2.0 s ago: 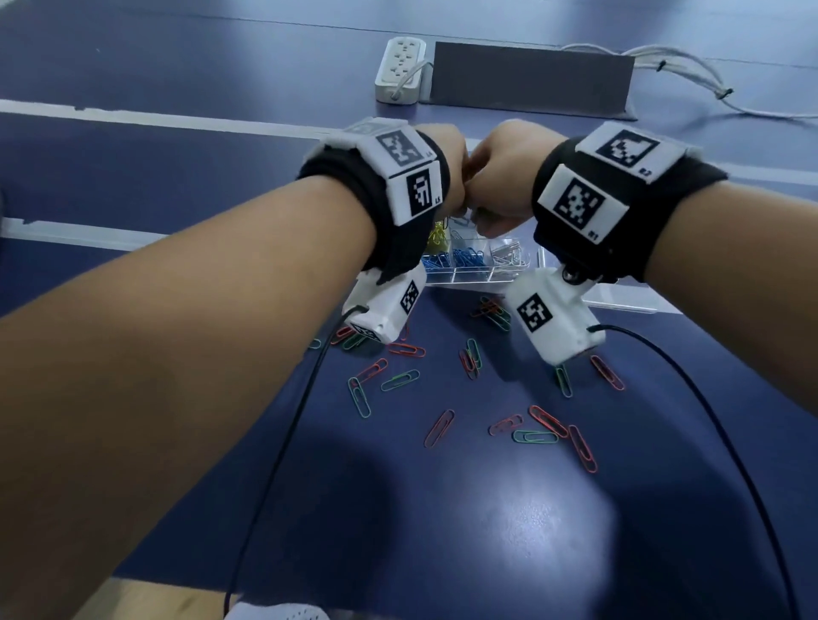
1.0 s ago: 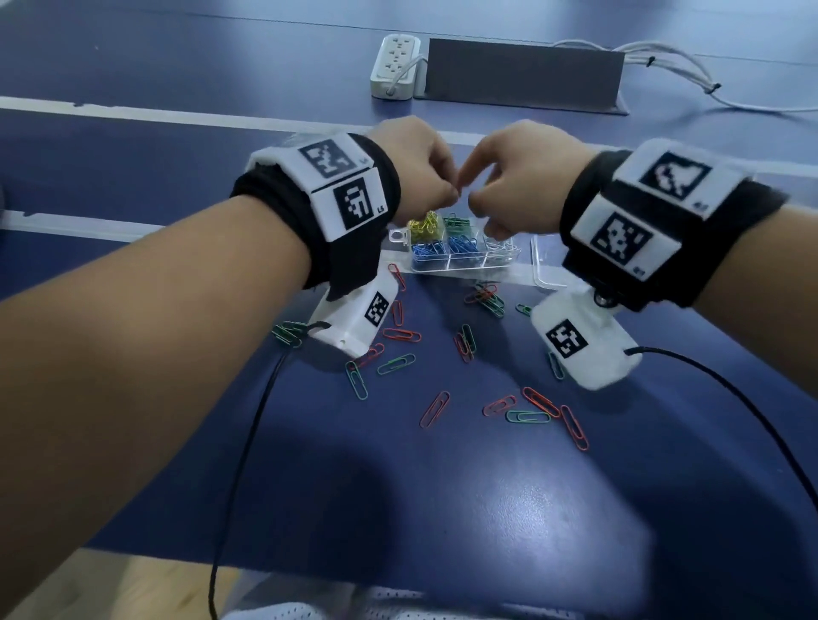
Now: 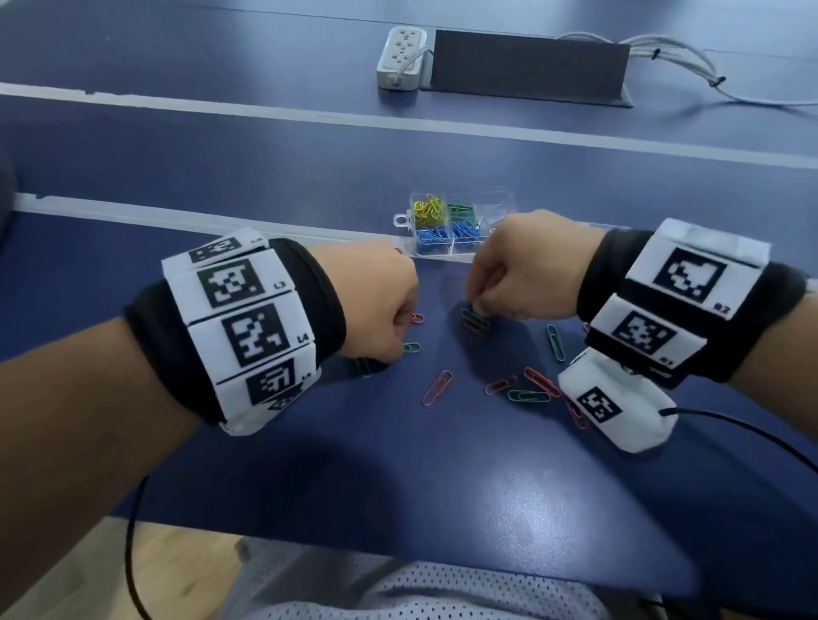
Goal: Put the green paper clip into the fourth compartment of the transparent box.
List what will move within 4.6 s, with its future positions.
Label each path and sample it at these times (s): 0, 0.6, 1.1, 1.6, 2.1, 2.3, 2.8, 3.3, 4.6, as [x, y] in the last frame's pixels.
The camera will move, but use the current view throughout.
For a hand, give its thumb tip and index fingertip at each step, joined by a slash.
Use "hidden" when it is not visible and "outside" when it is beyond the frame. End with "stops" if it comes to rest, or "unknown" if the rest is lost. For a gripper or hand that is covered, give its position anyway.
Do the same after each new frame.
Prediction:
red paper clip: [483, 281] [483, 281] [483, 281] [462, 283] stops
green paper clip: [363, 367] [363, 367] [363, 367] [361, 360] [392, 322] hidden hidden hidden hidden
green paper clip: [406, 348] [398, 378] hidden hidden hidden hidden hidden hidden hidden
green paper clip: hidden hidden [486, 274] [483, 276] [474, 288] [468, 292] [478, 289] stops
left hand: [406, 339]/[393, 339] [424, 366]/[408, 352] [391, 332]/[408, 328] [372, 365]/[386, 355] [382, 319]/[390, 321] [422, 243]/[448, 251] [468, 186]/[493, 180] [473, 162]/[502, 133] [486, 264]/[475, 263]
right hand: [476, 299]/[464, 302] [477, 285]/[446, 298] [479, 290]/[489, 280] [483, 289]/[467, 272] [476, 293]/[463, 287] [473, 293]/[457, 290] [502, 221]/[489, 229] [477, 177]/[473, 177] [514, 251]/[505, 258]

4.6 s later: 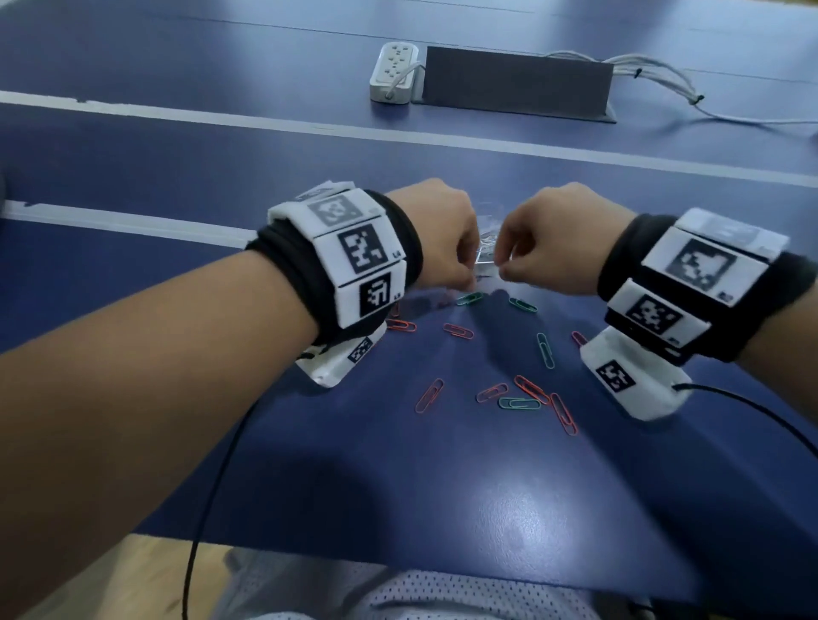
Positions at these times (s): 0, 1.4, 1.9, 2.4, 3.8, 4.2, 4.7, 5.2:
green paper clip: [519, 403] [529, 400] [517, 311] hidden hidden hidden hidden hidden
green paper clip: [546, 350] hidden [536, 297] hidden hidden hidden hidden hidden
green paper clip: hidden [302, 317] [302, 317] [302, 317] [302, 317] [296, 327] [367, 254] hidden
left hand: [477, 274]/[466, 273] [533, 411]/[520, 385] [515, 304]/[509, 313] [441, 205]/[433, 201] [298, 334]/[310, 306] [296, 328]/[294, 322] [356, 255]/[356, 258] [455, 192]/[458, 197]
right hand: [505, 261]/[496, 268] [543, 333]/[528, 339] [525, 277]/[516, 289] [457, 192]/[446, 187] [342, 304]/[331, 311] [335, 301]/[341, 309] [405, 238]/[391, 242] [470, 195]/[453, 199]

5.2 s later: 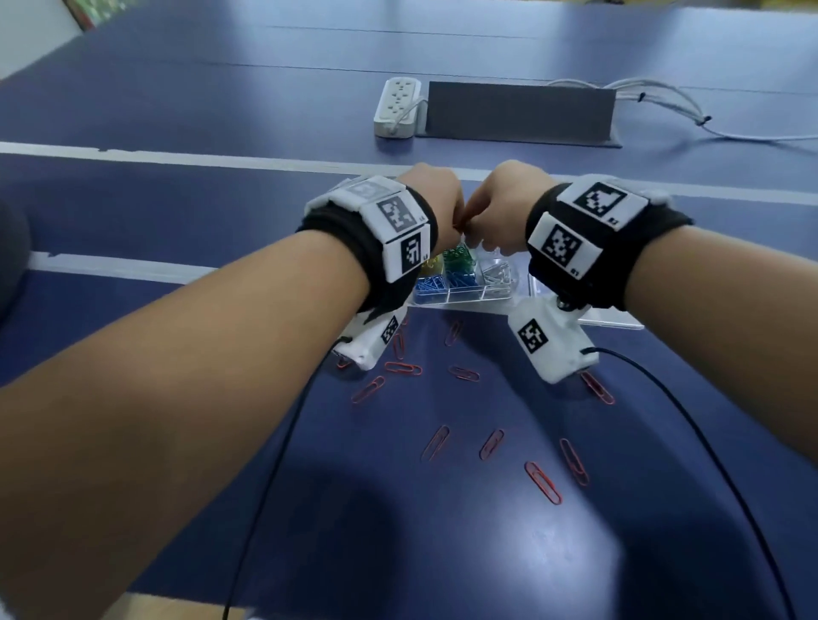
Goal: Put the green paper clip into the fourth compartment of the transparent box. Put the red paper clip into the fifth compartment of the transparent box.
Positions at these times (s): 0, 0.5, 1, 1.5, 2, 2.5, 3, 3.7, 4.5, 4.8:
red paper clip: [345, 362] [345, 362] [345, 362] [362, 350] hidden hidden hidden hidden hidden hidden
left hand: [457, 231]/[461, 234] [455, 244]/[471, 248] [430, 299]/[429, 301] [377, 359]/[356, 347] [354, 357]/[354, 362] [344, 360]/[348, 368] [342, 367]/[366, 364] [374, 375]/[395, 372] [486, 218]/[503, 211] [494, 225]/[508, 221]
right hand: [472, 233]/[456, 237] [525, 229]/[486, 237] [574, 352]/[568, 351] [527, 356]/[503, 371] [463, 361]/[439, 370] [462, 322]/[433, 333] [454, 337]/[434, 341] [479, 317]/[459, 325] [486, 224]/[474, 222] [515, 211]/[485, 197]

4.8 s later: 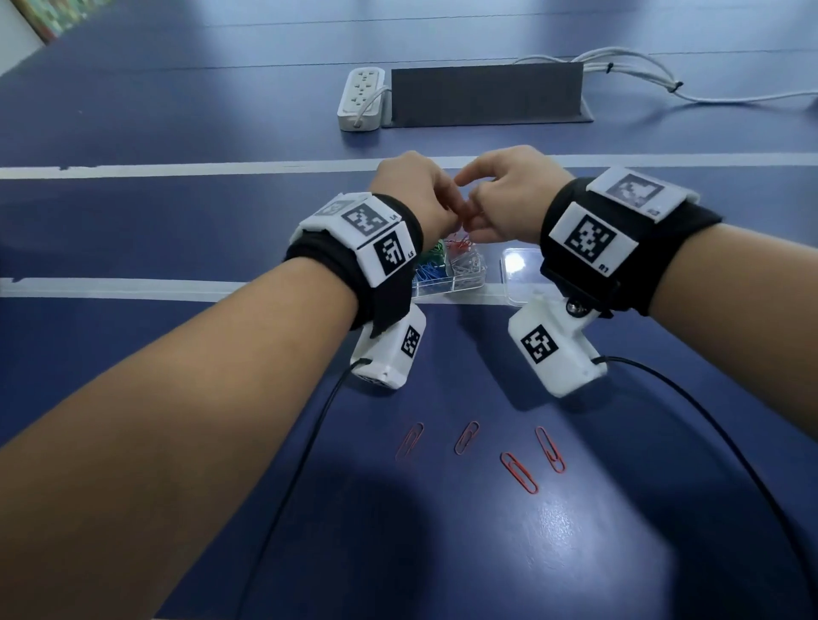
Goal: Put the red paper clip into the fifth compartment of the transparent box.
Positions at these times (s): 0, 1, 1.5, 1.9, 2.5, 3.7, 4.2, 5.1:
red paper clip: [519, 472] [519, 472] [519, 472] [519, 472] [509, 444] hidden hidden hidden
red paper clip: [550, 449] [546, 427] [540, 420] hidden hidden hidden hidden hidden
left hand: [458, 214]/[473, 208] [438, 438]/[387, 428] [440, 422]/[447, 426] [472, 417]/[464, 423] [464, 426]/[458, 434] [371, 344]/[371, 341] [317, 335]/[349, 334] [391, 240]/[429, 254]
right hand: [479, 197]/[450, 186] [536, 431]/[525, 431] [534, 429]/[512, 421] [509, 445]/[530, 453] [509, 454]/[493, 447] [404, 343]/[399, 340] [375, 343]/[369, 356] [442, 250]/[436, 262]

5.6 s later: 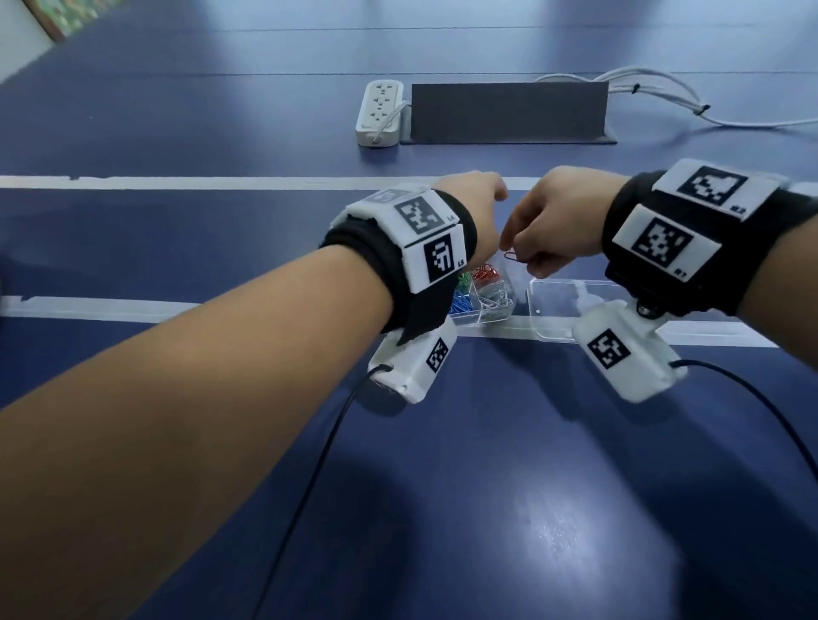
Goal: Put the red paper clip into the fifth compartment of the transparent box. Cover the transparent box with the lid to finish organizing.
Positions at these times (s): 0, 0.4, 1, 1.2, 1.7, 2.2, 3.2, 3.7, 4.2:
transparent plastic lid: [582, 309] [582, 309] [582, 309] [582, 309] [578, 283] [447, 290] [448, 292] [456, 291] [450, 289]
left hand: [486, 235]/[504, 183] [458, 229]/[476, 178] [409, 347]/[385, 252] [427, 353]/[397, 268] [426, 339]/[400, 272] [416, 338]/[397, 277] stops
right hand: [519, 248]/[497, 254] [486, 251]/[476, 248] [508, 250]/[483, 265] [530, 254]/[495, 264] [557, 323]/[546, 251] [433, 326]/[421, 253] [430, 324]/[432, 254] [439, 323]/[443, 258] [435, 321]/[436, 255]

